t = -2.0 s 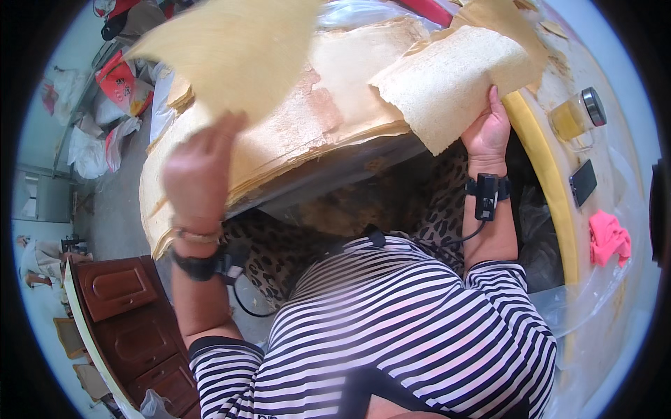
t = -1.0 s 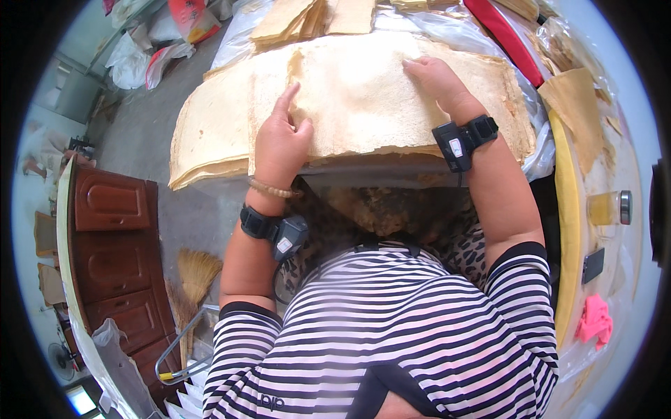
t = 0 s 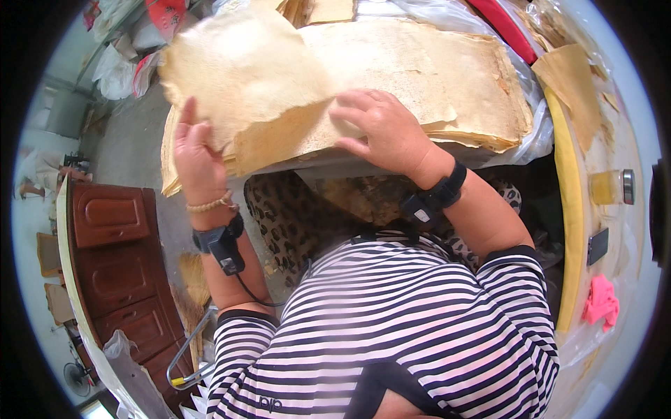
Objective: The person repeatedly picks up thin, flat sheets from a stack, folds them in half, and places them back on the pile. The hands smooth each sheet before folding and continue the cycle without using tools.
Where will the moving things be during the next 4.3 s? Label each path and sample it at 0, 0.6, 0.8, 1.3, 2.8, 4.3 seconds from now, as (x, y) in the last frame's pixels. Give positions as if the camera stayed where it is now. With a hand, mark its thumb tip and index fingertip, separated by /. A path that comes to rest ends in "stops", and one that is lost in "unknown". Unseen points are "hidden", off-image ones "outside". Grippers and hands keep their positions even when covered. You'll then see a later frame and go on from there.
torn pale yellow sheet: (243, 71) (281, 92) (279, 93) (265, 106) (351, 89) (373, 119)
left hand: (203, 122)/(192, 96) (254, 143)/(253, 106) (258, 158)/(265, 111) (251, 147)/(246, 132) (291, 119)/(305, 105) (303, 137)/(343, 113)
right hand: (340, 139)/(337, 112) (355, 143)/(346, 118) (356, 144)/(345, 117) (357, 140)/(344, 117) (383, 120)/(379, 98) (413, 147)/(403, 159)

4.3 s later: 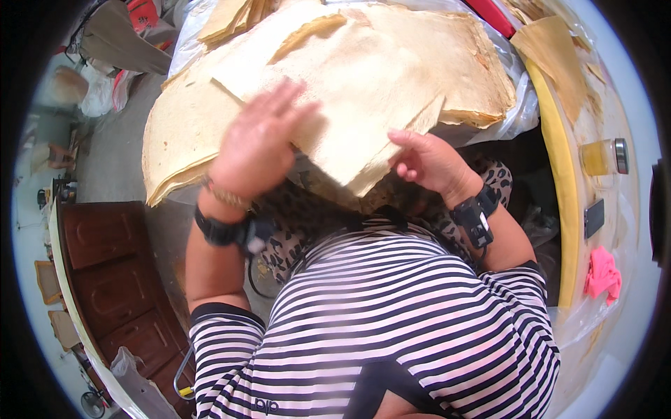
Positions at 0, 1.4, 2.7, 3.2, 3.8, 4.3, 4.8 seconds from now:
torn pale yellow sheet: (346, 105) (310, 67) (303, 69) (365, 42) (552, 61) (558, 65) (558, 65)
left hand: (276, 131)/(314, 102) (269, 90)/(275, 87) (271, 122)/(275, 98) (238, 115)/(231, 85) (300, 142)/(300, 116) (299, 130)/(289, 109) (306, 126)/(292, 107)
right hand: (390, 130)/(382, 143) (328, 89)/(310, 60) (343, 91)/(332, 55) (408, 55)/(398, 41) (572, 82)/(566, 77) (460, 66)/(444, 60) (391, 57)/(395, 70)

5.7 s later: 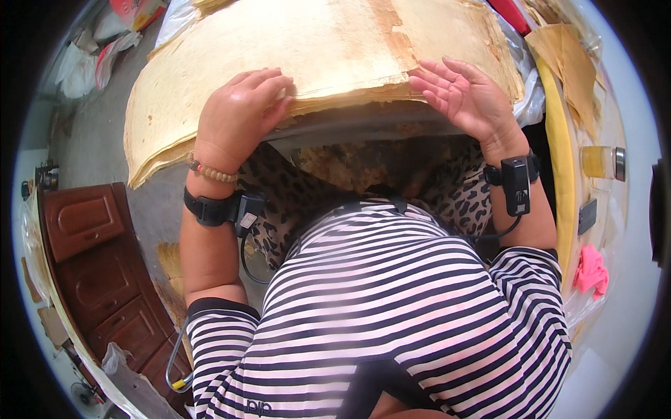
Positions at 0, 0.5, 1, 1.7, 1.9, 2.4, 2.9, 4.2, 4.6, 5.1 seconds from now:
thin bundle of long yellow sheets: (267, 50) (262, 52) (122, 47) (152, 39) (77, 78) (58, 138) (41, 122) (351, 65) hidden hidden
long pale yellow sheet: hidden hidden hidden hidden hidden hidden hidden (386, 43) (401, 14) (323, 33)
left hand: (289, 101)/(285, 84) (341, 69)/(333, 51) (79, 48)/(82, 45) unknown
right hand: (445, 56)/(421, 63) (405, 29)/(374, 32) (368, 79)/(363, 51) (366, 80)/(360, 54) (365, 80)/(360, 54) (370, 82)/(364, 56) (381, 74)/(378, 44) (458, 102)/(440, 96) (456, 103)/(438, 101) (459, 51)/(442, 45)

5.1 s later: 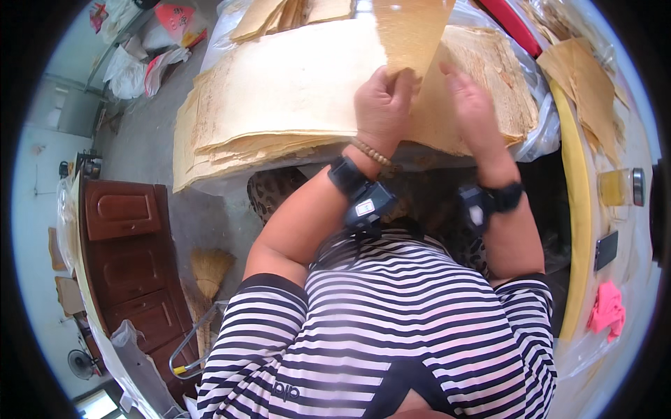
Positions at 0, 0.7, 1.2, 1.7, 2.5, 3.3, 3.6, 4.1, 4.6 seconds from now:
long pale yellow sheet: (335, 73) (286, 54) (342, 80) (274, 74) (298, 86) (354, 83) (342, 53) (370, 60) (365, 60)
left hand: (407, 79)/(406, 75) (241, 10)/(250, 14) (399, 165)/(401, 143) (360, 105)/(358, 83) (255, 83)/(296, 70) (239, 122)/(245, 121) (331, 93)/(325, 66) (386, 106)/(387, 94) (377, 106)/(385, 94)
right hand: (454, 83)/(442, 78) (397, 105)/(408, 75) (429, 78)/(415, 94) outside unknown

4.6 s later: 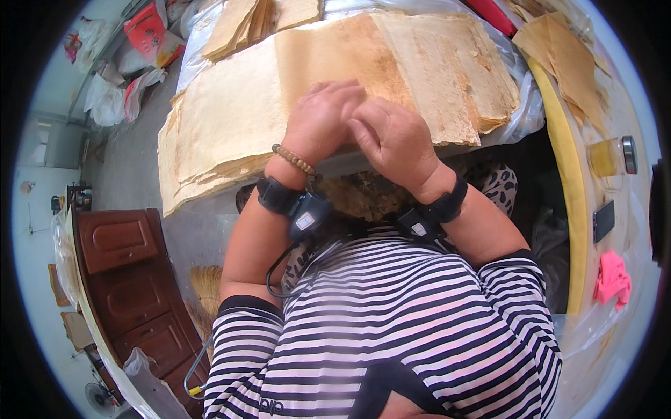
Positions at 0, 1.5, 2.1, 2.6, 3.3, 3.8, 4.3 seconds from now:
long pale yellow sheet: (335, 63) (348, 100) (347, 101) (329, 0) (291, 8) stops
long pale yellow sheet: hidden hidden hidden (351, 110) (351, 110) (351, 110) (336, 86)
left hand: (354, 106)/(361, 93) (276, 110)/(269, 128) (344, 130)/(336, 87) (273, 23)/(273, 28) (377, 80)/(383, 56) (420, 139)/(419, 109) (426, 131)/(430, 116)
right hand: (356, 130)/(359, 126) (394, 74)/(398, 79) (363, 121)/(363, 76) (464, 92)/(467, 72) (496, 141)/(482, 134) (495, 150)/(483, 137) (484, 135)/(473, 128)

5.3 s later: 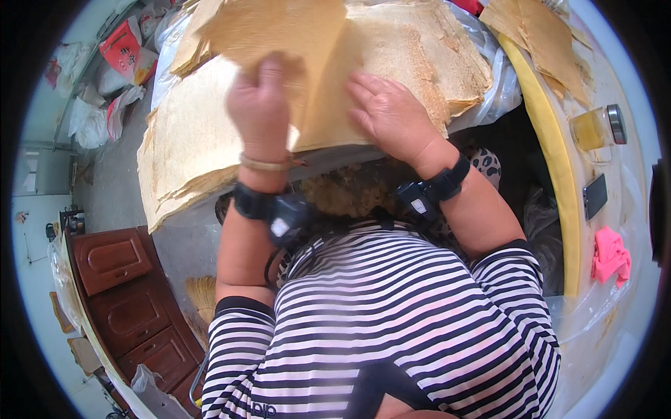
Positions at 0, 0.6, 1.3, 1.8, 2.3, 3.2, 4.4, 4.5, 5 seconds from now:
long pale yellow sheet: (278, 58) (285, 92) (228, 74) (191, 68) (246, 74) (365, 108) (296, 71) stops
left hand: (270, 60)/(272, 52) (359, 155)/(359, 142) (260, 96)/(252, 77) (193, 89)/(215, 88) (196, 98)/(224, 90) (283, 177)/(306, 178) (293, 105)/(297, 86) (308, 103)/(310, 91) (318, 97)/(313, 91)
right hand: (353, 111)/(353, 86) (355, 80)/(343, 95) unknown

